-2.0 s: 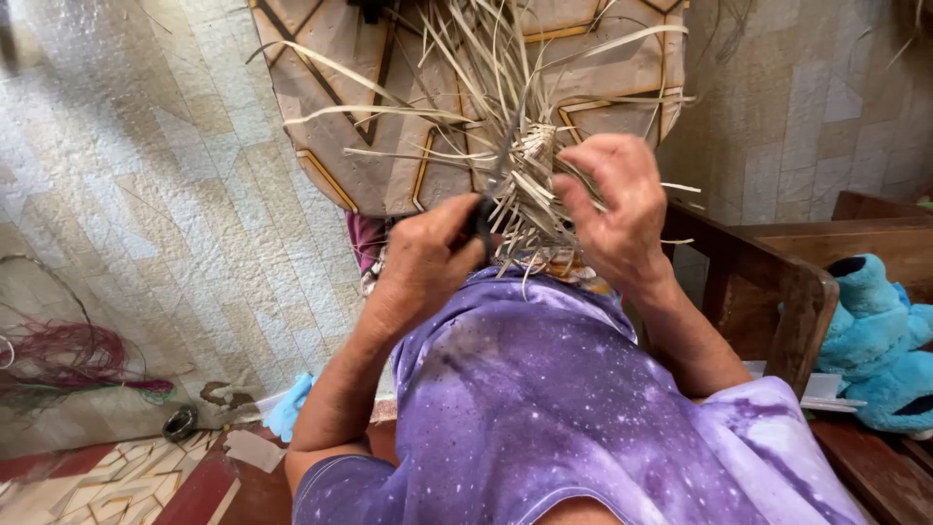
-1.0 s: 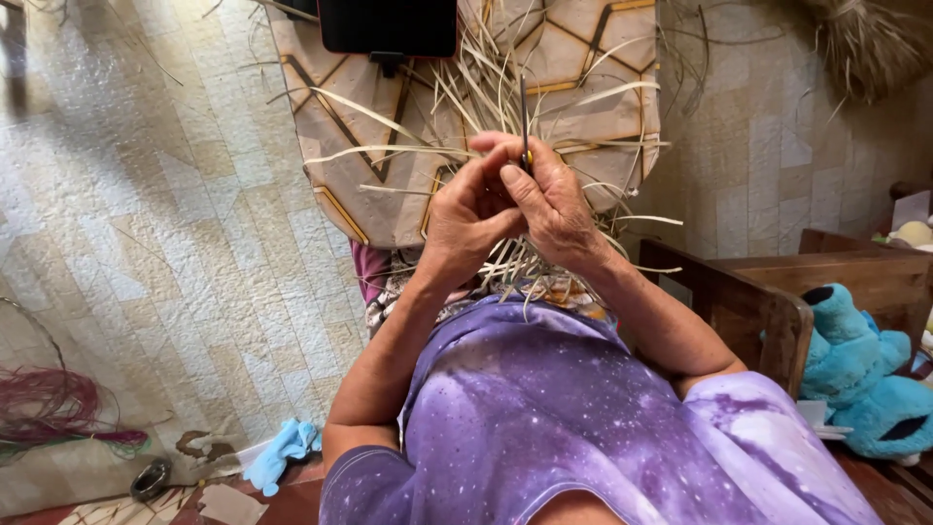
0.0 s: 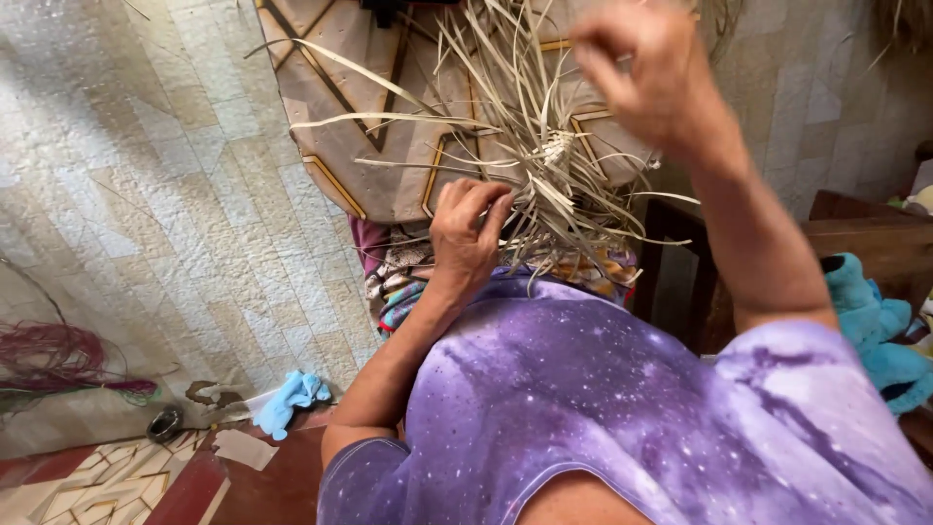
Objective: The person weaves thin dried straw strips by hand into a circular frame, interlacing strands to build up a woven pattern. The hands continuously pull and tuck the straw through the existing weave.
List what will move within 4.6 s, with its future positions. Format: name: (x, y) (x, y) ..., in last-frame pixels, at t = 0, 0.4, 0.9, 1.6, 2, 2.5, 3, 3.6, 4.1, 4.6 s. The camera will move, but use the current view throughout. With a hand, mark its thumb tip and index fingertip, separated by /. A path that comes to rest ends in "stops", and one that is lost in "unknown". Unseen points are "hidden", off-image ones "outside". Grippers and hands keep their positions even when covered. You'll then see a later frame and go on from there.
woven straw piece with loose strands: (550, 156) (557, 157) (560, 165) (556, 169) (552, 170) (543, 174) (552, 178) stops
left hand: (508, 195)/(508, 188) (531, 181)/(532, 182) (540, 195)/(541, 184) (548, 187)/(533, 187) (549, 185)/(542, 184) (541, 183)/(539, 187) (539, 186)/(540, 183) (529, 185)/(529, 206) (535, 218)/(530, 214) (535, 217)/(526, 223)

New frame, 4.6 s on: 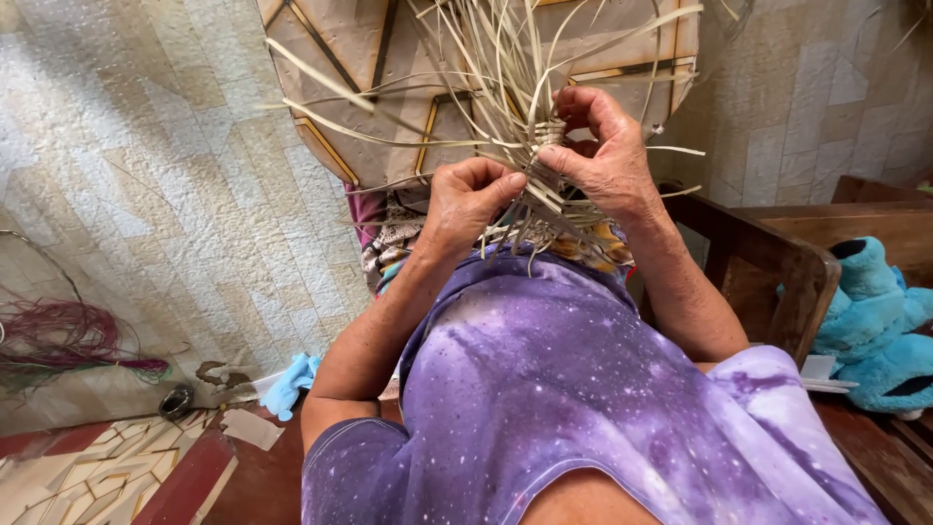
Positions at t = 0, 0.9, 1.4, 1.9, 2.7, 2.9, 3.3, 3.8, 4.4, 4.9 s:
woven straw piece with loose strands: (545, 140) (552, 146) (548, 148) (553, 153) (533, 152) (533, 160) (528, 159) (538, 160) (545, 153) (556, 147)
left hand: (524, 176)/(515, 184) (533, 182)/(535, 173) (543, 180)/(545, 165) (545, 185)/(545, 176) (534, 179)/(535, 191) (538, 181)/(538, 187) (536, 180)/(539, 182) (539, 165)/(522, 172) (541, 172)/(549, 169) (543, 164)/(543, 160)
right hand: (540, 150)/(555, 102) (579, 132)/(586, 97) (556, 149)/(556, 125) (556, 149)/(558, 123) (522, 174)/(518, 167) (530, 164)/(533, 157) (535, 163)/(532, 168) (533, 159)/(533, 158) (546, 189)/(553, 186) (565, 185)/(565, 179)

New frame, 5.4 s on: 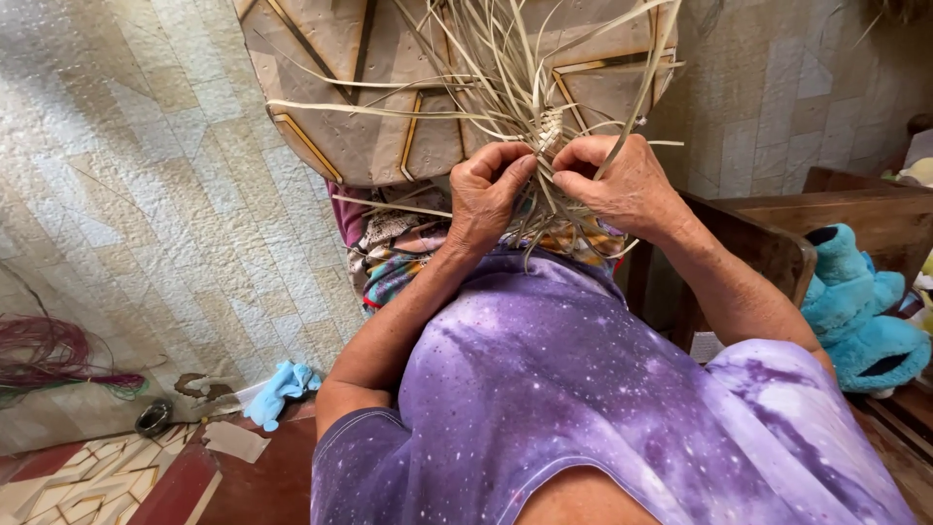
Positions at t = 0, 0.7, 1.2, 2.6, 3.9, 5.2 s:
woven straw piece with loose strands: (545, 137) (530, 143) (522, 158) (538, 138) (533, 150) (530, 140)
left hand: (533, 159)/(533, 153) (525, 158)/(525, 161) (519, 162)/(511, 169) (529, 157)/(530, 158) (521, 156)/(520, 167) (529, 151)/(522, 162)
right hand: (559, 179)/(555, 175) (537, 123)/(518, 127) (487, 136)/(486, 134) (560, 176)/(561, 164) (523, 127)/(530, 133) (606, 71)/outside

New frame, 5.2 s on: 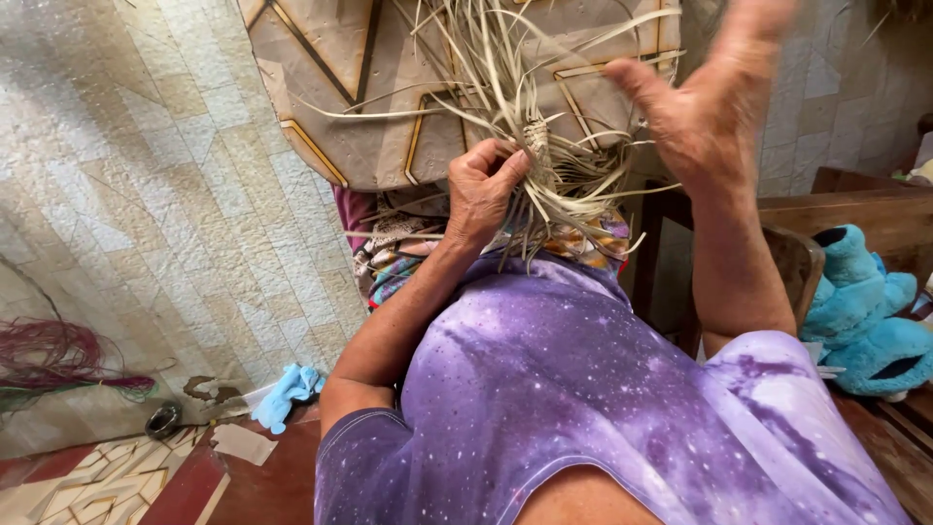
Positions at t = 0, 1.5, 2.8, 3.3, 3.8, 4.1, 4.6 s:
woven straw piece with loose strands: (534, 143) (544, 143) (537, 162) (541, 172) (544, 181) stops
left hand: (533, 153)/(525, 165) (533, 152)/(528, 155) (513, 255)/(518, 253) (525, 200)/(495, 205) (530, 208)/(529, 205) stops
right hand: (607, 74)/outside (466, 245)/(471, 234) (534, 177)/(545, 139) (539, 188)/(550, 149) (542, 191)/(553, 156) (571, 169)/(565, 156) (542, 195)/(546, 160)

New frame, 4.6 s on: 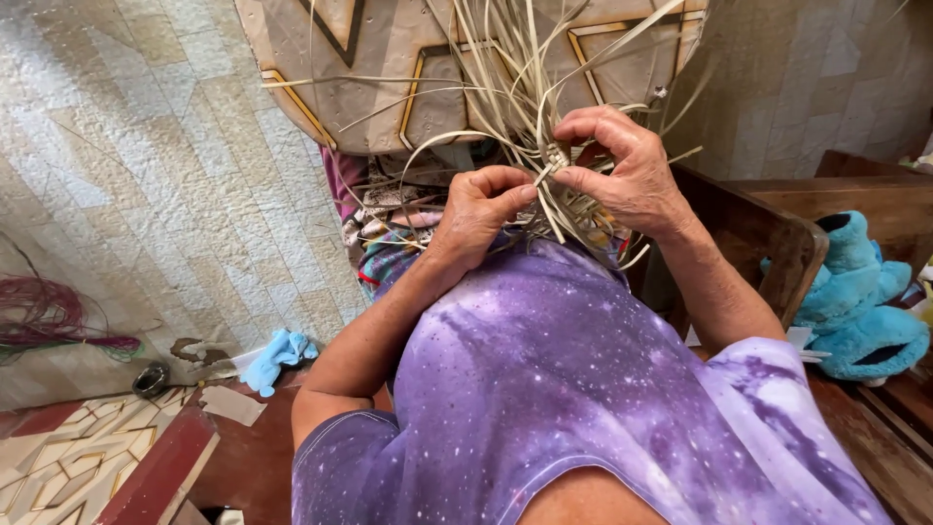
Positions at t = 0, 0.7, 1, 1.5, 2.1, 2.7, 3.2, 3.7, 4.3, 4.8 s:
right hand: (548, 172)/(555, 134) (541, 185)/(539, 185) (552, 199)/(549, 202) (562, 203)/(564, 208) (565, 227)/(568, 218) (553, 170)/(530, 154) (534, 164)/(528, 160) (561, 190)/(573, 200) (568, 199)/(574, 192) (567, 203)/(565, 197)

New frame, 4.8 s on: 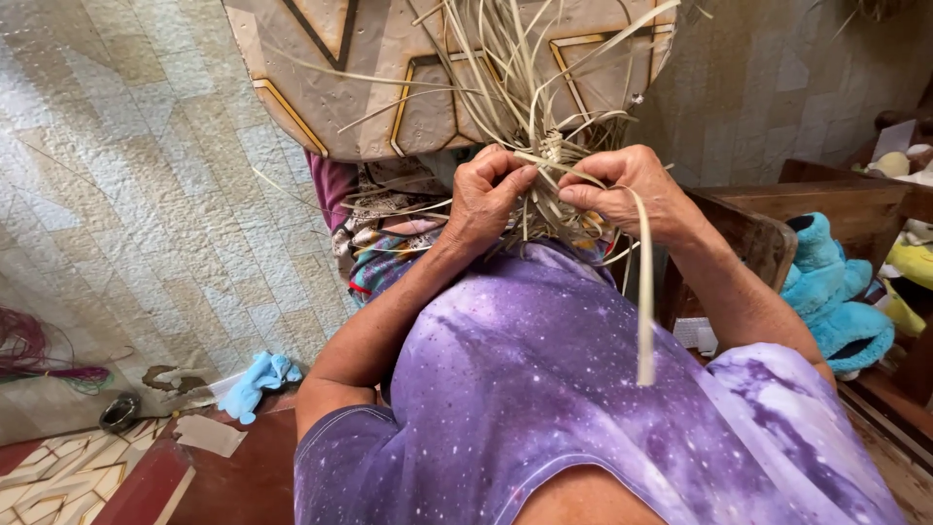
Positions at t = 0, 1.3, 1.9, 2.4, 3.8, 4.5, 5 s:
left hand: (534, 168)/(528, 178) (532, 160)/(529, 173) (529, 162)/(524, 176) (542, 164)/(523, 183) (541, 154)/(529, 174) (528, 160)/(520, 161) (534, 187)/(501, 192)
right hand: (560, 194)/(558, 189) (528, 149)/(530, 142) (543, 167)/(561, 169) (709, 263)/(846, 155) (483, 244)/(465, 248) (549, 170)/(554, 120) (545, 199)/(551, 141)

